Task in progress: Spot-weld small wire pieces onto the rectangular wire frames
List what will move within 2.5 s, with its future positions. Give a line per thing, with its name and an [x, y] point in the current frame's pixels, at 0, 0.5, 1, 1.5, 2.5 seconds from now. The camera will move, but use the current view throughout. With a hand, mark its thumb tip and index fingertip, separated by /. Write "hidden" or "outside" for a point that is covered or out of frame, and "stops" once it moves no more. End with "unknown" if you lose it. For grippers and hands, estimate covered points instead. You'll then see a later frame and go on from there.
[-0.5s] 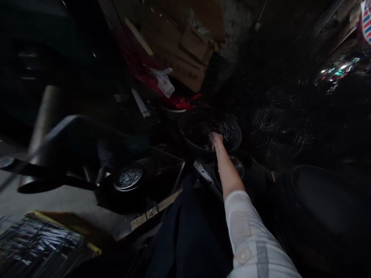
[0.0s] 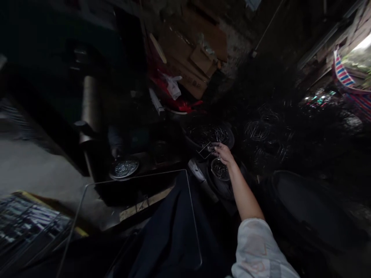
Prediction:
rectangular wire frame: hidden [137, 247] [138, 228] [135, 229] [137, 223]
U-shaped wire piece: [206, 151] [211, 209] [149, 185] [137, 183] [138, 172]
right hand: [214, 148]/[213, 144] [201, 199]/[204, 199] [153, 171]/[155, 174] [143, 170]/[143, 174] [140, 158]/[145, 161]

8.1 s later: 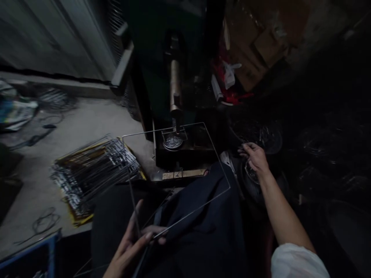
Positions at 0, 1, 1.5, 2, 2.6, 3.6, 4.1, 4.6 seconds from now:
rectangular wire frame: [177, 170] hidden hidden [175, 171] [173, 171] [177, 166] [176, 163] [173, 145]
U-shaped wire piece: [174, 136] hidden hidden [185, 138] [174, 138] [174, 129] [173, 126] [172, 114]
straight wire rod: hidden hidden hidden hidden [177, 173] [184, 167] [183, 163] [183, 150]
right hand: [242, 145]/[242, 147] [271, 162]/[270, 162] [248, 188]/[249, 187] [258, 190]/[253, 188] [195, 212]/[182, 194] [195, 206]/[183, 188] [195, 201]/[182, 184] [191, 178]/[183, 161]

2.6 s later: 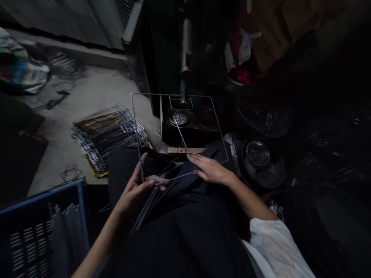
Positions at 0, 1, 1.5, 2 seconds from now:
rectangular wire frame: [179, 135] [182, 132] [181, 129] [180, 112]
U-shaped wire piece: [181, 103] [182, 96] [180, 93] [180, 79]
straight wire rod: [182, 138] [189, 134] [188, 130] [188, 118]
left hand: [156, 181]/[146, 156] [152, 168]/[146, 152] [152, 163]/[147, 148] [154, 145]/[148, 128]
right hand: [195, 172]/[185, 156] [195, 168]/[187, 150] [196, 164]/[186, 146] [194, 145]/[188, 128]

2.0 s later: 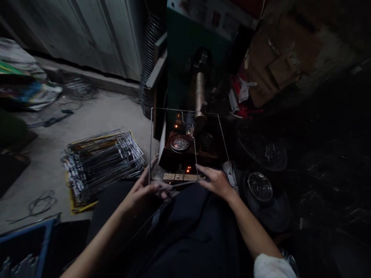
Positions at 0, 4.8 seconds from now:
right hand: [199, 183]/[195, 165] [256, 183]/[257, 182]

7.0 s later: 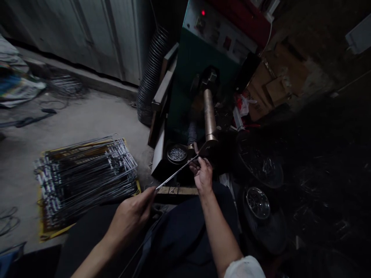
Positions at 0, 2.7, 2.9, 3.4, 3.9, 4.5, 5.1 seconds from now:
rectangular wire frame: [181, 171] [192, 169] [197, 165] [198, 159] [202, 154] [202, 152] [208, 148]
small metal pin: hidden [228, 180] [196, 175] [193, 166] [197, 161] [197, 158] hidden
left hand: [154, 197]/[158, 192] [164, 191]/[164, 193] [174, 186]/[174, 188] [176, 178]/[178, 180] [182, 172]/[184, 174] [183, 168]/[184, 171] [189, 161]/[189, 163]
right hand: [198, 157]/[200, 159] [229, 180]/[228, 182] [198, 173]/[197, 176] [194, 165]/[194, 170] [198, 160]/[198, 163] [198, 157]/[198, 160] [204, 154]/[201, 159]

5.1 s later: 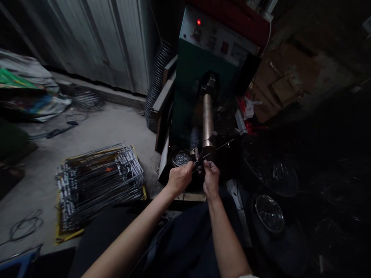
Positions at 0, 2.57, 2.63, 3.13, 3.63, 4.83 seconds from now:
rectangular wire frame: [210, 154] hidden hidden hidden [189, 196] [187, 196]
U-shaped wire piece: hidden hidden hidden [266, 170] [242, 243] [213, 205]
right hand: [205, 161]/[203, 165] [238, 190]/[237, 188] [252, 183]/[250, 182] [267, 175]/[264, 172] [256, 252]/[248, 247] [217, 193]/[216, 196]

